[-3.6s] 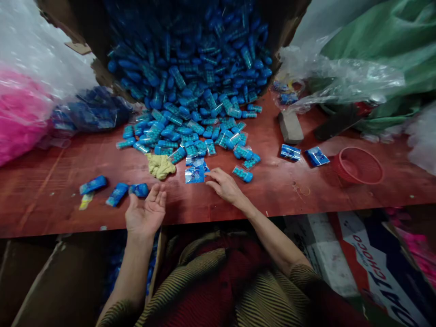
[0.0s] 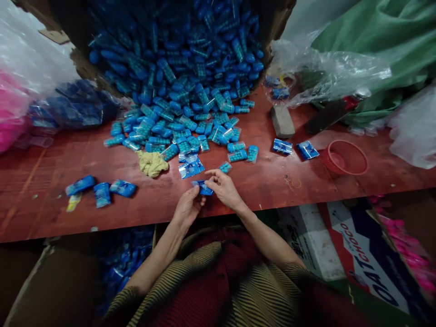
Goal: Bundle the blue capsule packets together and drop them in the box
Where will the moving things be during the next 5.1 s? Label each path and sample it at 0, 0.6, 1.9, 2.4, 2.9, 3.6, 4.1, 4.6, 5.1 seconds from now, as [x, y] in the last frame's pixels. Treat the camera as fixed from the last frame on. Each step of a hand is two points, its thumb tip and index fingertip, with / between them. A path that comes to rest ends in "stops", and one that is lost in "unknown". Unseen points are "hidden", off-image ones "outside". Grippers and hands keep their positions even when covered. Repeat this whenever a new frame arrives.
blue capsule bottle: [224, 168] [218, 174] [219, 178] [213, 186] [204, 189] [204, 189] [206, 193] stops
left hand: [200, 185]/[202, 187] [196, 187]/[197, 191] [194, 185]/[196, 190] [195, 182]/[198, 187] [196, 182]/[193, 184] [205, 187]/[205, 180] [207, 189]/[212, 185] [208, 187]/[214, 183] [210, 193]/[213, 181]
right hand: [206, 181]/[204, 175] [221, 177]/[215, 167] [218, 184]/[223, 167] [211, 192]/[218, 178] [212, 194]/[208, 184] [204, 203]/[205, 174] [207, 208]/[202, 175] [211, 200]/[206, 171] [212, 209]/[205, 171]

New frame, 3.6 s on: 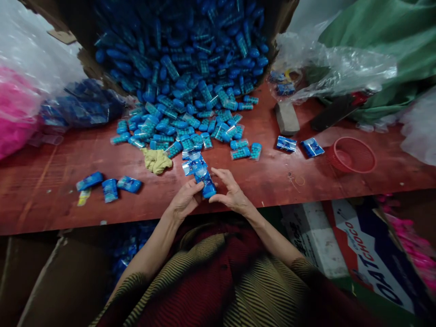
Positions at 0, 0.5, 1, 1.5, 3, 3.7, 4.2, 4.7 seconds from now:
left hand: [207, 183]/[208, 176] [210, 186]/[214, 181] [211, 183]/[216, 179] [213, 189]/[216, 178] [214, 189]/[217, 187] [215, 190]/[220, 186] [209, 185]/[212, 184] [205, 184]/[208, 182]
right hand: [207, 199]/[208, 171] [210, 204]/[205, 172] [213, 196]/[209, 168] [214, 205]/[208, 167] [210, 203]/[206, 174] [214, 202]/[208, 177] [212, 196]/[209, 179] [210, 193]/[205, 177]

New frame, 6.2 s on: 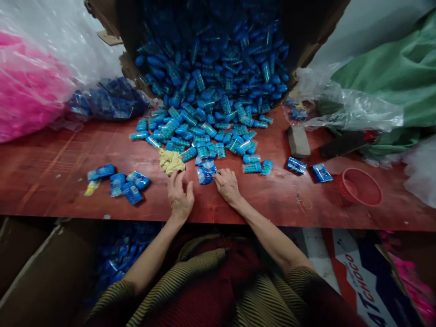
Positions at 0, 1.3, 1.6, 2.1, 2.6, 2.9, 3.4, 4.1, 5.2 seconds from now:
blue capsule bottle: [266, 167] [266, 167] [266, 167] [268, 164] [236, 181] [229, 191] [229, 194] [231, 190] [222, 200]
blue printed wrapper sleeve: [206, 174] [217, 182] [216, 188] [211, 193] [209, 193] [207, 192] [207, 194] [205, 193] [204, 191]
left hand: [190, 182]/[184, 172] [221, 178]/[217, 179] [219, 186]/[216, 186] [210, 190]/[207, 195] [210, 190]/[208, 196] [208, 190]/[205, 194] [206, 192]/[203, 195] [206, 190]/[204, 198] [205, 188]/[202, 190]
right hand: [213, 177]/[211, 177] [220, 179]/[217, 185] [222, 183]/[221, 192] [265, 166]/[271, 161] [244, 176]/[246, 174] [236, 186]/[234, 181] [235, 190]/[234, 183] [238, 191]/[242, 187] [226, 206]/[230, 201]

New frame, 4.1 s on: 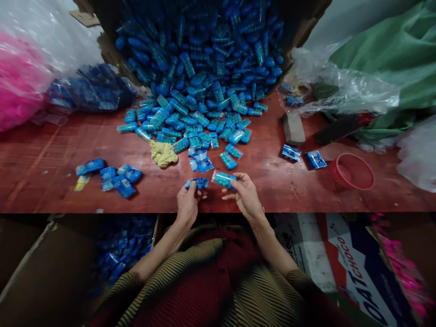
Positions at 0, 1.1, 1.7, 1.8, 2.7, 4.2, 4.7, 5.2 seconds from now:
blue capsule bottle: [223, 179] [215, 190] [215, 190] [215, 190] [215, 190] [214, 191] [213, 190] [166, 181]
blue printed wrapper sleeve: [198, 183] [196, 181] [196, 181] [197, 181] [200, 180] [211, 188] [210, 189] [164, 180]
left hand: [198, 181]/[197, 188] [197, 178]/[195, 181] [196, 178]/[193, 181] [197, 178]/[194, 181] [210, 183]/[209, 182] [216, 187]/[220, 186] [220, 192]/[225, 188] [170, 177]/[175, 182]
right hand: [230, 180]/[235, 176] [219, 195]/[223, 190] [221, 192]/[226, 187] [221, 192]/[227, 187] [216, 193]/[222, 190] [219, 196]/[215, 178] [220, 195]/[219, 174] [216, 188]/[210, 177]

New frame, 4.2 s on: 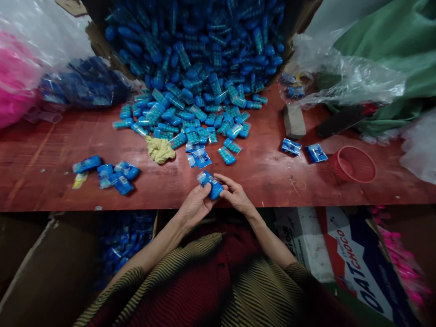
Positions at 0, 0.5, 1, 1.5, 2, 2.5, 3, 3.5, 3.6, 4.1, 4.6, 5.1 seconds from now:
blue capsule bottle: [212, 186] [211, 186] [163, 177] [124, 179] stops
blue printed wrapper sleeve: [208, 183] [208, 184] [161, 176] [124, 178] stops
left hand: [214, 182]/[218, 182] [217, 187]/[223, 183] [166, 173]/[172, 178] [167, 181]/[171, 181] [190, 164]/[183, 157] [171, 156]/[164, 145] unknown
right hand: [217, 192]/[212, 174] [218, 190]/[217, 170] [213, 183]/[208, 173] [204, 160]/[204, 161] [205, 161]/[205, 160] [193, 165]/[190, 162] [160, 150]/[157, 147] [201, 162]/[202, 161] [201, 161]/[201, 161] [201, 158]/[201, 160] [200, 159]/[200, 157] [201, 158]/[199, 155]

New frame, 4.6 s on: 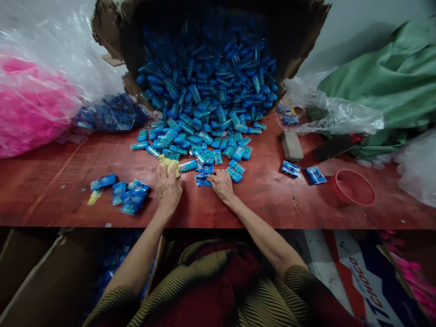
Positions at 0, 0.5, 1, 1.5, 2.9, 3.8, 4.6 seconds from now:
blue capsule bottle: [234, 174] [234, 174] [234, 174] [234, 174] [226, 184] [221, 195] [216, 199]
blue printed wrapper sleeve: [203, 180] [204, 179] [201, 182] [204, 183] [205, 189] [206, 192] [212, 196]
left hand: [177, 179]/[179, 169] [201, 183]/[193, 181] [203, 183]/[202, 182] [205, 181]/[204, 184] [198, 189]/[203, 191] [202, 186]/[200, 189] [214, 195]/[212, 192]
right hand: [207, 178]/[206, 176] [208, 177]/[206, 174] [206, 180]/[205, 174] [209, 180]/[210, 189] [231, 188]/[227, 179] [229, 199]/[220, 189] [216, 211]/[215, 181]

